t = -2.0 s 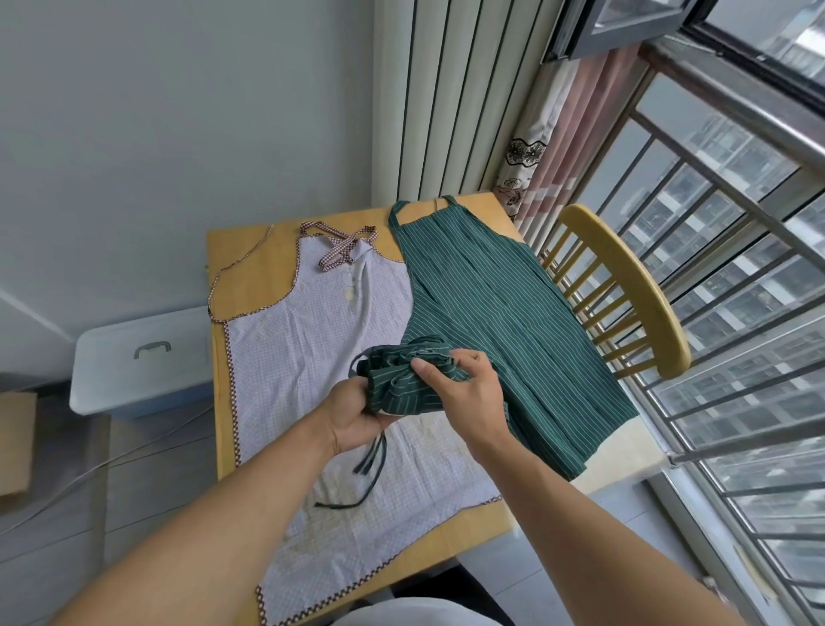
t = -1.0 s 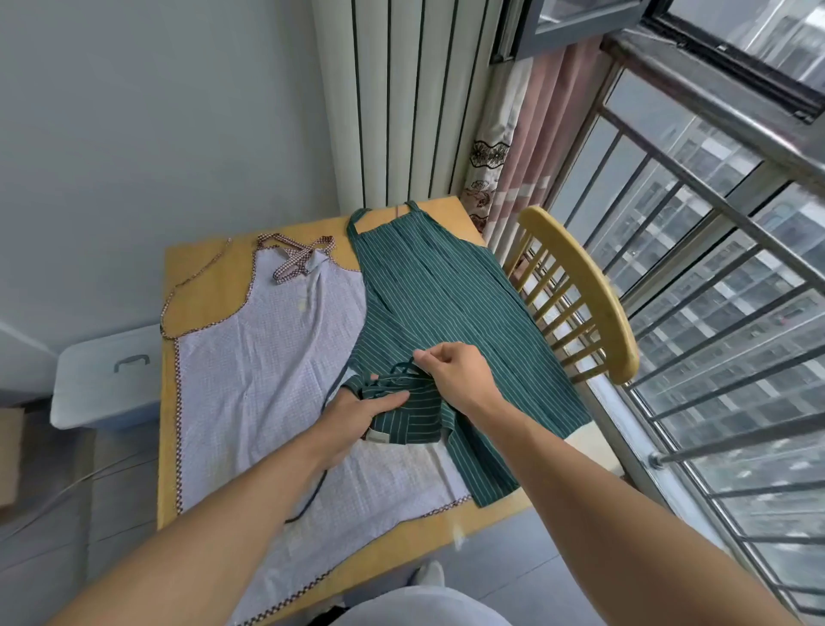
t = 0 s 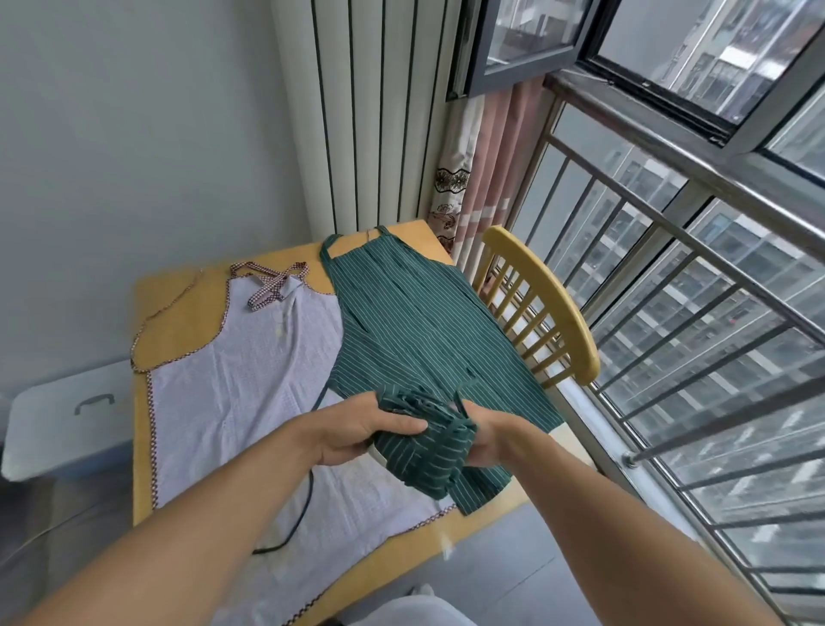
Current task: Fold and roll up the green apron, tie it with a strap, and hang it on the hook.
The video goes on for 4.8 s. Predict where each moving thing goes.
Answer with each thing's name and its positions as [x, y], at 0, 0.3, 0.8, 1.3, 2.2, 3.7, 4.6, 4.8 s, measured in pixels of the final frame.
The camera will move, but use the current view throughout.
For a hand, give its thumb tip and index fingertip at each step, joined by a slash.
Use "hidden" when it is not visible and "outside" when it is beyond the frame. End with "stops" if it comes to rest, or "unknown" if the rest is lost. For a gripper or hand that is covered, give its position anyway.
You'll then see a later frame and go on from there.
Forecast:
green striped apron: [424, 440] [401, 438] [398, 430] [390, 377] [400, 363] [388, 394] [384, 406] [383, 401]
left hand: [426, 428]/[435, 419] [404, 445]/[413, 421] [406, 416]/[407, 411] [380, 374]/[397, 378] [397, 355]/[416, 345] [389, 391]/[379, 374] [392, 403]/[383, 382] [399, 402]/[380, 383]
right hand: [409, 421]/[399, 441] [409, 382]/[402, 407] [401, 348]/[388, 355] [360, 385]/[359, 386] [441, 357]/[439, 361] [407, 346]/[404, 364] [397, 387]/[394, 379] [405, 383]/[402, 377]

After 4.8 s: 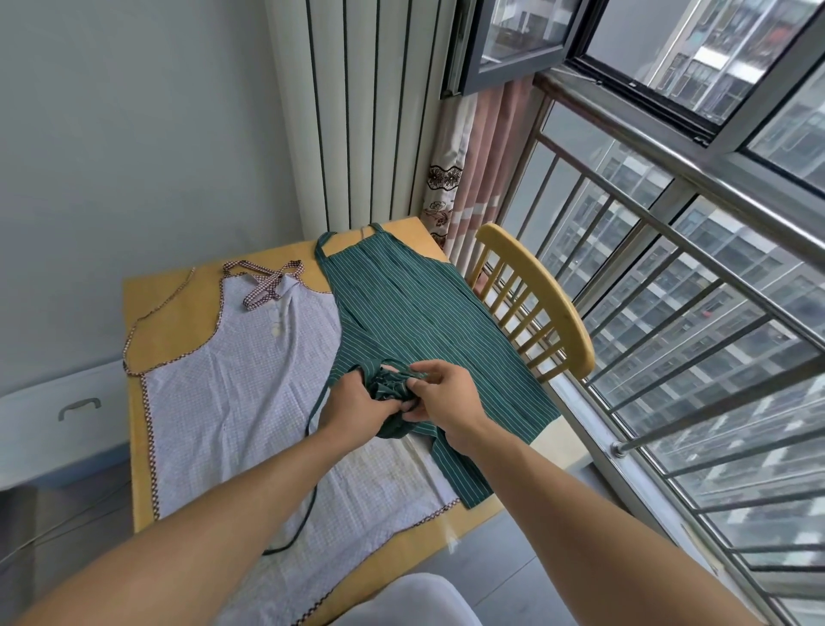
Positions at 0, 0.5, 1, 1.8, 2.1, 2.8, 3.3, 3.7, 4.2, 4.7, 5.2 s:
green striped apron: [391, 399] [389, 386] [370, 420] [360, 472] [365, 470] [374, 469] [371, 476] [376, 479] [371, 483] [377, 478] [363, 479]
left hand: [407, 400]/[386, 381] [400, 386]/[378, 382] [369, 450]/[362, 464] [361, 470]/[355, 459] [361, 468]/[361, 475] [364, 470]/[362, 472] [356, 454]/[347, 459] [351, 450]/[352, 452] [350, 465]/[323, 483] [332, 455]/[321, 478] [380, 469]/[389, 445]
right hand: [412, 381]/[409, 375] [409, 356]/[412, 378] [385, 384]/[386, 407] [355, 450]/[361, 469] [364, 476]/[382, 484] [372, 472]/[380, 474] [385, 461]/[377, 449] [391, 454]/[386, 451] [399, 467]/[394, 465] [421, 465]/[414, 468] [396, 461]/[395, 463]

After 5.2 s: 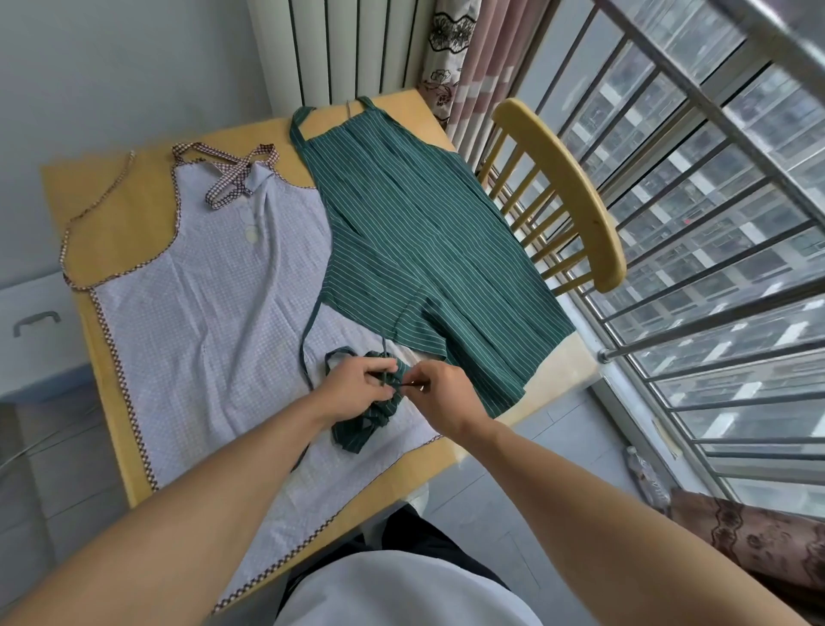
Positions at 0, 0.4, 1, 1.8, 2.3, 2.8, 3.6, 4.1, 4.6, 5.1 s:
green striped apron: [370, 404] [371, 416] [366, 416] [376, 412] [378, 414] [382, 414] [384, 413] [373, 418] [457, 385] [731, 489]
left hand: [389, 393]/[396, 367] [382, 394]/[392, 392] [371, 379]/[368, 393] [368, 404]/[365, 394] [364, 402]/[368, 396] [386, 394]/[386, 391] [367, 395]/[361, 394] [344, 408]/[325, 405] [456, 351]/[437, 376] [700, 473]/[679, 465]
right hand: [407, 385]/[405, 387] [385, 388]/[382, 384] [376, 399]/[377, 400] [385, 396]/[374, 397] [397, 375]/[389, 374] [395, 369]/[399, 368] [434, 378]/[450, 369] [372, 423]/[406, 419] [458, 407]/[479, 378] [770, 533]/[731, 509]

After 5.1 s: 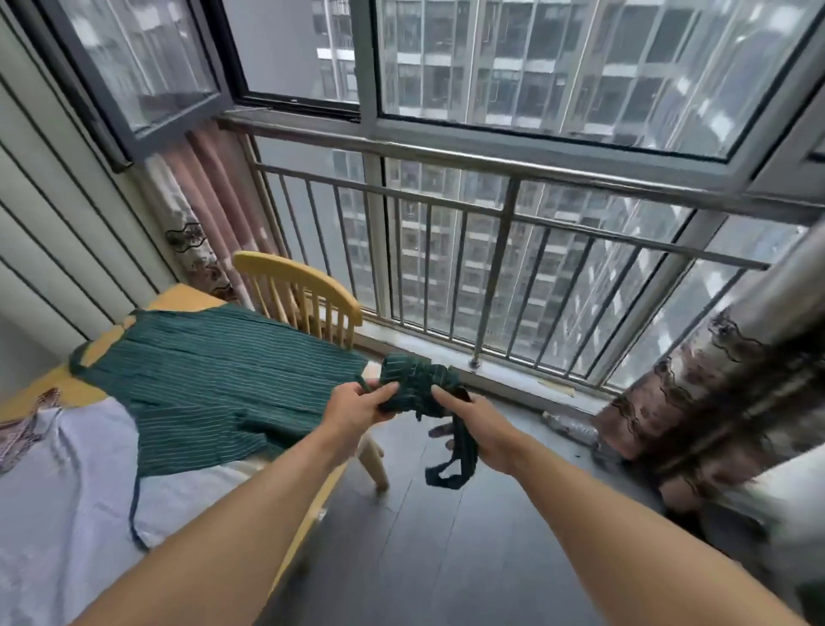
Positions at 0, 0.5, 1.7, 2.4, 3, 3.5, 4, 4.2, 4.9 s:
green striped apron: [415, 386] [528, 347] outside hidden hidden hidden hidden hidden hidden
left hand: [395, 390]/[393, 395] [516, 335]/[524, 347] outside unknown
right hand: [429, 394]/[426, 397] [639, 311]/[628, 311] outside unknown

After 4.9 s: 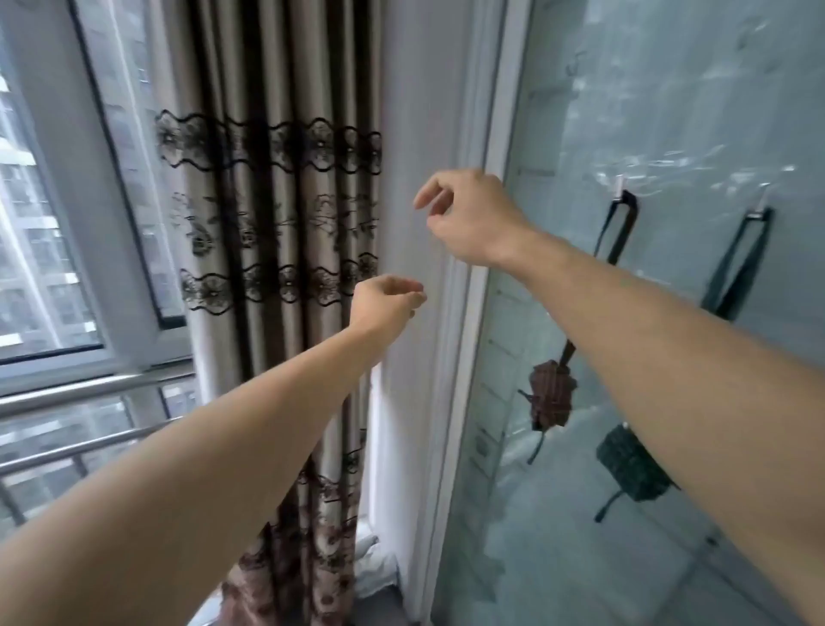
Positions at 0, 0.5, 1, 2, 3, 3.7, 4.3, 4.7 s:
left hand: [422, 305]/[422, 296] outside unknown
right hand: [440, 219]/[416, 212] outside unknown

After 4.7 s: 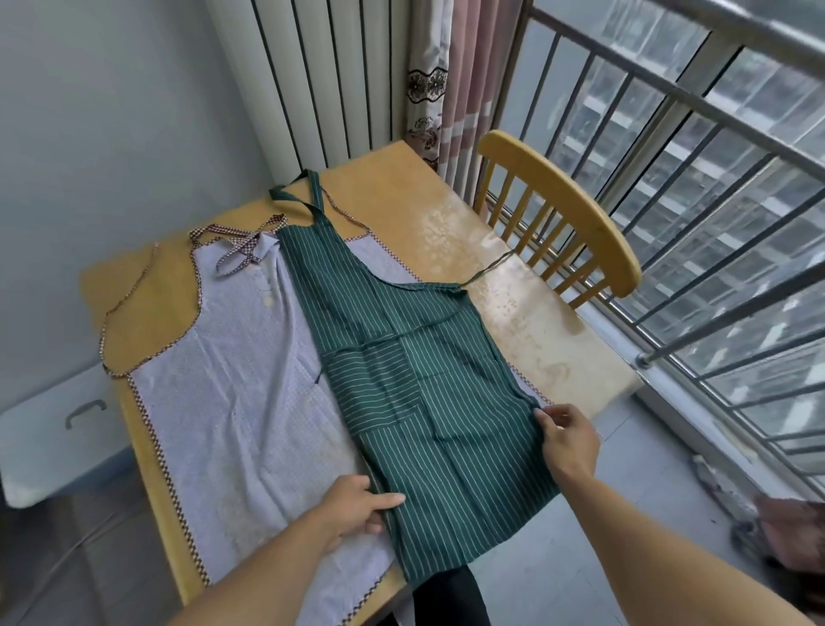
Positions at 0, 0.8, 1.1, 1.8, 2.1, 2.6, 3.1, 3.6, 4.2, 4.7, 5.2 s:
green striped apron: [412, 381] [416, 390] [414, 389] outside [318, 134] [353, 369] [360, 396] [329, 395] [329, 385] [322, 373] [313, 351]
left hand: [410, 504]/[380, 492] [401, 507]/[383, 504] [400, 533]/[397, 527] outside [202, 143]/[227, 152] [323, 488]/[323, 494] [324, 502]/[312, 523] [302, 436]/[329, 454] [314, 425]/[300, 419] [285, 386]/[265, 392] [311, 326]/[299, 320]
right hand: [540, 410]/[543, 415] [571, 456]/[554, 487] [556, 431]/[551, 471] outside [469, 130]/[463, 152] [504, 427]/[497, 447] [485, 452]/[492, 473] [342, 511]/[337, 510] [377, 455]/[388, 430] [381, 366]/[374, 348] [313, 271]/[314, 274]

